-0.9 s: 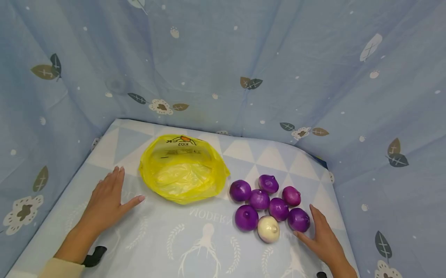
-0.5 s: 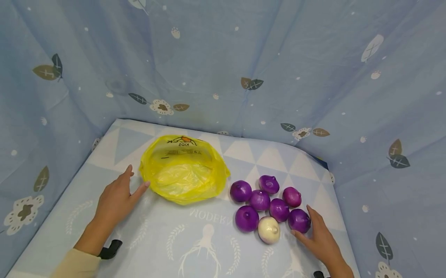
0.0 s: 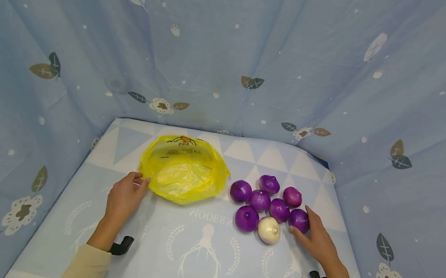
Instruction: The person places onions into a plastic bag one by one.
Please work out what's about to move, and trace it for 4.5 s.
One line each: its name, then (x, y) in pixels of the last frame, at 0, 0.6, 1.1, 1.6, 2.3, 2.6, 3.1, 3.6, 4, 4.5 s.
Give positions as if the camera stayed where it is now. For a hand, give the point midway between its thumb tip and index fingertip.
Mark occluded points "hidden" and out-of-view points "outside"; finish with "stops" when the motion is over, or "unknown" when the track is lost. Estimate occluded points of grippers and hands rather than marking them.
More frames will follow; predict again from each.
purple onion: (299, 221) (299, 221) (301, 219) (293, 210) (259, 193) (238, 188) (207, 179) (181, 169) (166, 164) (163, 159)
left hand: (143, 178) (145, 181) (146, 181) (147, 181) (148, 185) (148, 185) (148, 185) (150, 185) stops
right hand: (298, 218) (296, 219) (299, 218) (290, 210) (254, 194) (235, 190) (203, 182) (178, 171) (165, 164) (160, 159)

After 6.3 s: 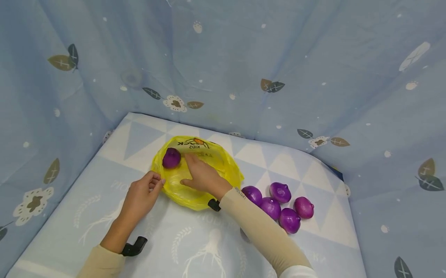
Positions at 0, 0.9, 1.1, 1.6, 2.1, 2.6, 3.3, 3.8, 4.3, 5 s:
reddish-purple onion: (303, 208) (303, 208) (303, 208) (303, 208) (303, 208) (304, 207) (303, 206) (304, 207) (307, 207) (299, 194)
right hand: (181, 168) (219, 199) (235, 209) (274, 225) (304, 212) (307, 204) (303, 204) (304, 206) (308, 206) (297, 194)

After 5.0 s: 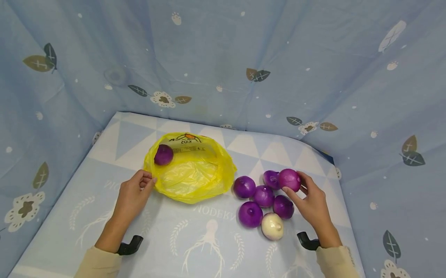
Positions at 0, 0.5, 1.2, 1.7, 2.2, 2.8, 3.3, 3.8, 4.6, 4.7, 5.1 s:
reddish-purple onion: (289, 181) (260, 173) (207, 171) (187, 161) (181, 152) stops
right hand: (289, 181) (259, 175) (205, 171) (184, 161) (179, 152) (180, 149) (180, 149) (182, 150) (184, 153) stops

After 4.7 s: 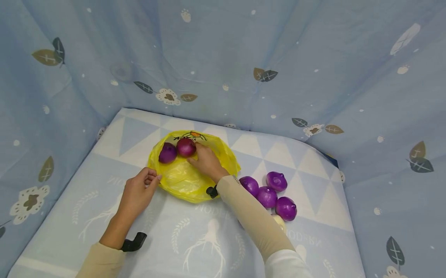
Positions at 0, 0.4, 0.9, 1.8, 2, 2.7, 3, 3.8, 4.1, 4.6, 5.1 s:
right hand: (188, 152) (190, 151) (196, 161) (265, 191) (280, 192) (288, 205) (286, 207) (286, 207) (285, 207) (287, 205) (283, 201)

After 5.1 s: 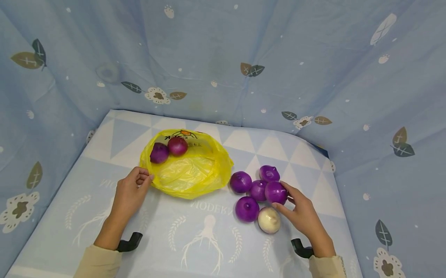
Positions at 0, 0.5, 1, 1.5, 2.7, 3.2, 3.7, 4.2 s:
purple onion: (276, 193) (260, 186) (236, 179) (215, 173) (194, 151) (194, 146) stops
right hand: (275, 194) (259, 188) (235, 183) (214, 174) (194, 152) (195, 148) stops

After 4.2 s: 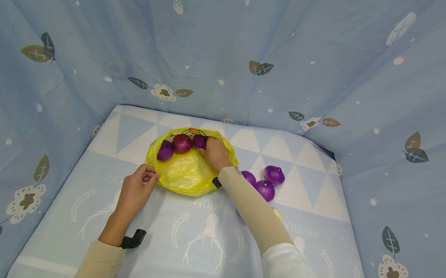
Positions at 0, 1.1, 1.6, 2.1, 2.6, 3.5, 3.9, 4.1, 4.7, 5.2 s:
right hand: (200, 147) (204, 159) (228, 175) (252, 190) (265, 214) (273, 222) (271, 220) (271, 220) (276, 218) (270, 206)

